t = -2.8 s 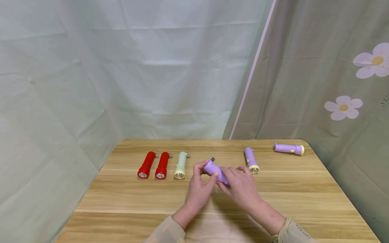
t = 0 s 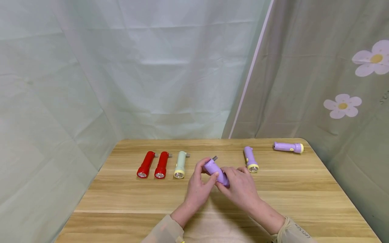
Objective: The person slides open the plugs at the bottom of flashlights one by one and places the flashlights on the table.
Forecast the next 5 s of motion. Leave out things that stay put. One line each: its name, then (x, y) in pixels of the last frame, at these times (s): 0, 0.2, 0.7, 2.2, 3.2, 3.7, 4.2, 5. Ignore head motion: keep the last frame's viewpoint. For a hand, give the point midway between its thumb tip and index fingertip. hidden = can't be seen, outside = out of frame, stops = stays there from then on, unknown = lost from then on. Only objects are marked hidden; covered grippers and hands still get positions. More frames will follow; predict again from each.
purple flashlight with yellow rim: (218, 173) (218, 173) (219, 173) (219, 171) (217, 169) (210, 169) (207, 169) (205, 163)
left hand: (207, 166) (207, 166) (208, 166) (211, 172) (207, 169) (202, 166) (199, 165) (198, 159)
right hand: (212, 177) (213, 178) (213, 178) (214, 175) (213, 176) (218, 176) (228, 177) (233, 178)

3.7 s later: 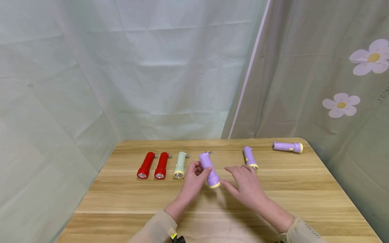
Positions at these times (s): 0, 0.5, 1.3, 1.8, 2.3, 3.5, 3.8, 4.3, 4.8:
purple flashlight with yellow rim: (209, 169) (206, 169) (204, 164) (204, 165) (202, 165) stops
left hand: (201, 167) (198, 165) (197, 159) (196, 162) (195, 162) (194, 161) (193, 161) (199, 153) (205, 165)
right hand: (217, 176) (228, 176) (232, 178) (232, 181) (230, 182) (230, 183) (232, 182) (239, 175) (247, 169)

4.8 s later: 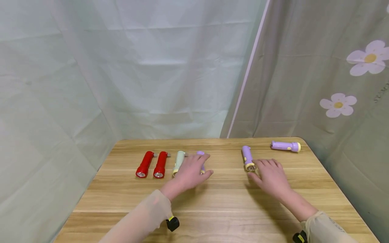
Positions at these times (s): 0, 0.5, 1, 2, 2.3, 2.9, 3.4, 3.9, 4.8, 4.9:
purple flashlight with yellow rim: (248, 158) (248, 158) (248, 158) (248, 157) (249, 157) (251, 156) (251, 155) (252, 155) (242, 153) (240, 153)
left hand: (204, 164) (211, 181) (219, 198) (222, 203) (222, 203) (223, 202) (223, 203) (221, 200) (211, 175) (210, 173)
right hand: (245, 168) (247, 159) (244, 155) (241, 161) (243, 159) (247, 161) (246, 162) (247, 162) (236, 156) (233, 156)

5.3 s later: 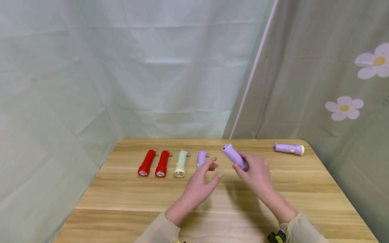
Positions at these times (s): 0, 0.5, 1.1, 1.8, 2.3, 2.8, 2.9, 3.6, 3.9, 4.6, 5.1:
purple flashlight with yellow rim: (236, 158) (231, 162) (225, 164) (223, 165) (223, 165) (222, 166) stops
left hand: (212, 166) (211, 160) (212, 156) (211, 159) (211, 160) (211, 161) (210, 161) stops
right hand: (229, 161) (225, 165) (219, 166) (217, 167) (217, 168) (216, 168) stops

